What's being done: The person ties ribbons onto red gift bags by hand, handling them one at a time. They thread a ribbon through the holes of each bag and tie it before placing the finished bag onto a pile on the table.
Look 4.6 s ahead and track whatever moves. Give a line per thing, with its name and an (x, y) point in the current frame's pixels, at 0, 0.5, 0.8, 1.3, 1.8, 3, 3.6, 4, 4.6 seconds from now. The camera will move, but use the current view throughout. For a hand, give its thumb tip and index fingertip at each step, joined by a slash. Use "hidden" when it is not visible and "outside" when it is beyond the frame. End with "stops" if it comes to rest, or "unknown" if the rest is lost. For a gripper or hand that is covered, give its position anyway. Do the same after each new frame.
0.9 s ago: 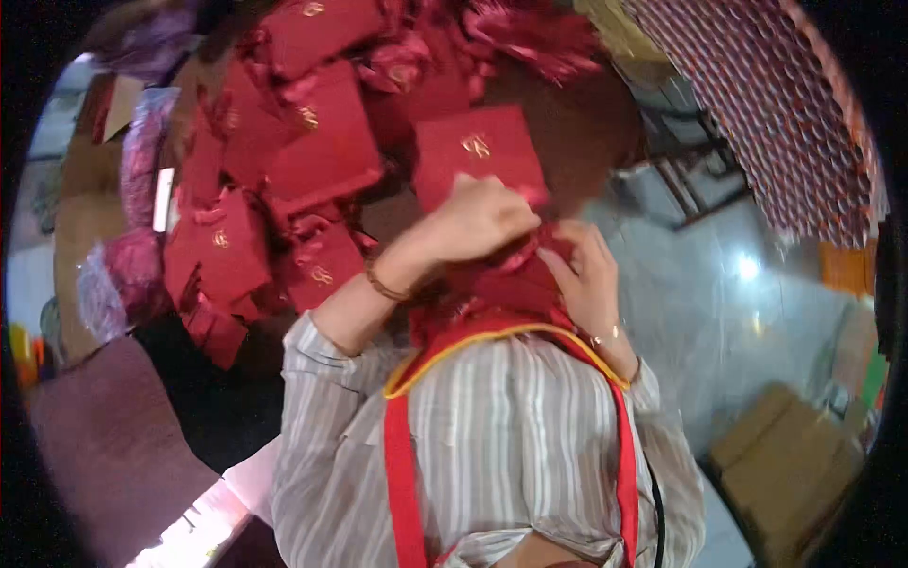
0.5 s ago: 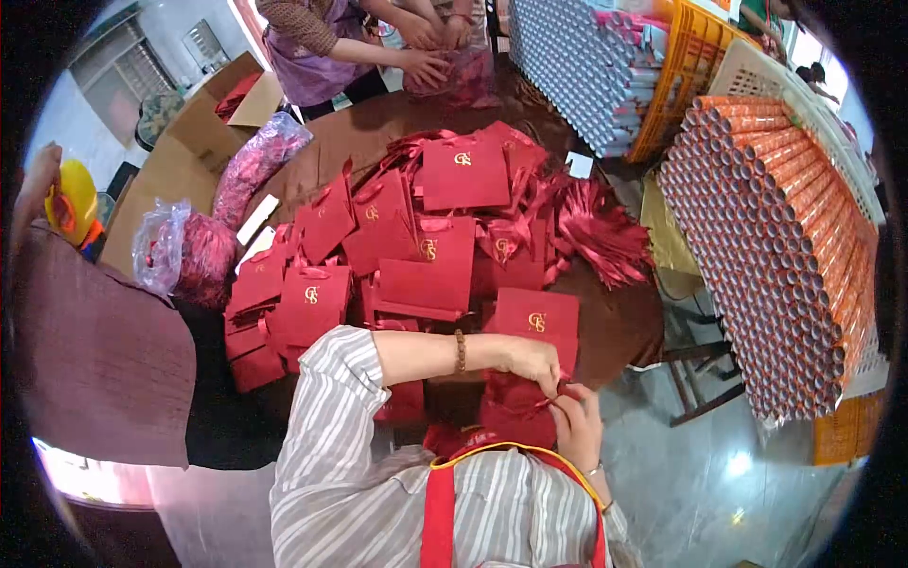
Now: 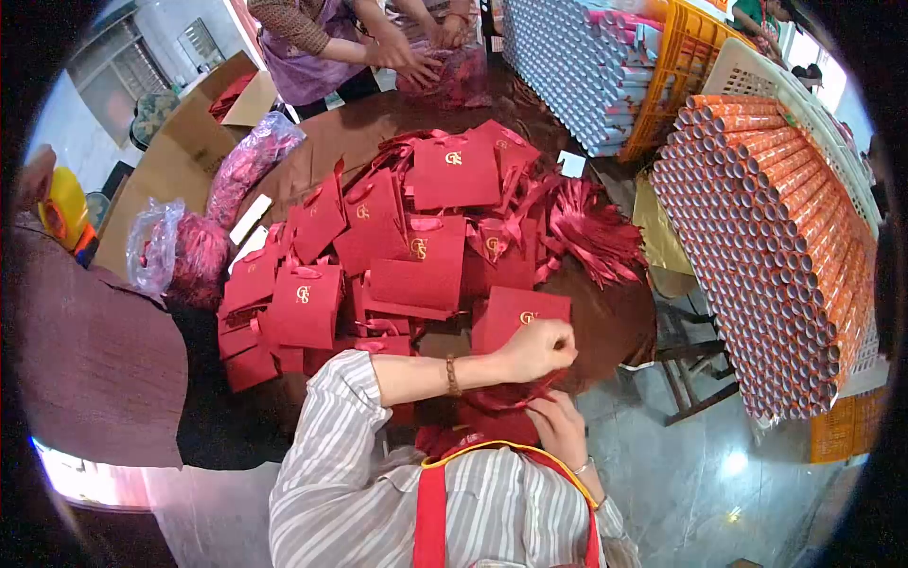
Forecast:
red gift bag with gold logo: (508, 415) (527, 404) (542, 401) (547, 411) (548, 425) (572, 376) (560, 382) (556, 418) (568, 415)
red satin ribbon: (522, 396) (557, 400) (557, 389) (568, 383) (575, 396) (585, 397) (566, 324) (541, 347) (562, 346)
left hand: (573, 354)/(566, 350) (528, 308)/(538, 309) (546, 337)/(549, 334) (544, 369)/(551, 364) (530, 407)/(562, 374) (576, 452)/(606, 454) (540, 366)/(551, 332) (541, 396)/(542, 382) (568, 295)/(572, 291)
right hand: (532, 413)/(534, 404) (571, 412)/(583, 401) (580, 402)/(585, 387) (585, 396)/(588, 380) (606, 385)/(612, 380) (594, 399)/(609, 363) (618, 371)/(605, 365) (569, 383)/(579, 376) (578, 378)/(579, 379)

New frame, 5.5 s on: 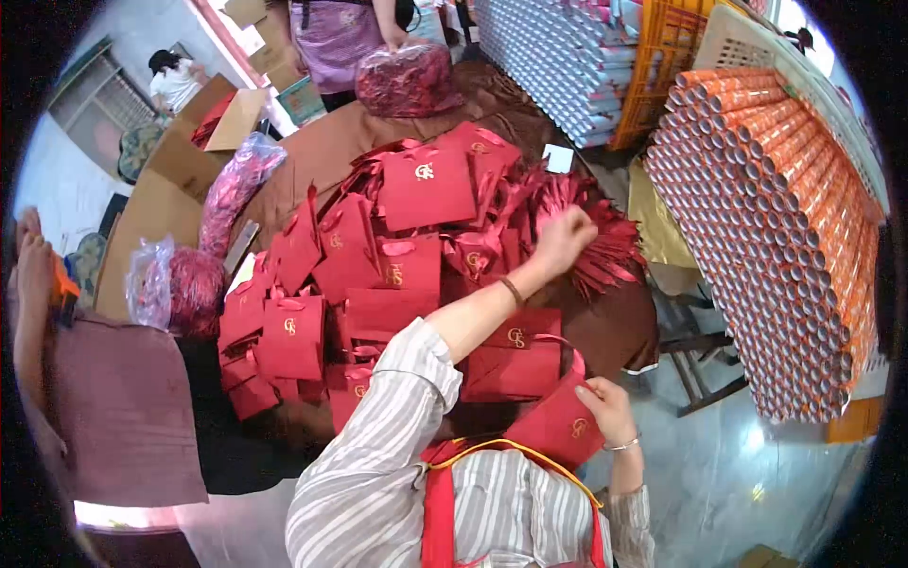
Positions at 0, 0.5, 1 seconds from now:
red satin ribbon: (566, 349) (561, 368) (557, 349)
red satin ribbon: (573, 210) (350, 167) (530, 386)
left hand: (593, 231)/(586, 230) (316, 131)/(326, 112) (523, 391)/(525, 386)
right hand: (579, 390)/(578, 392) (561, 398)/(563, 398) (562, 395)/(560, 399)

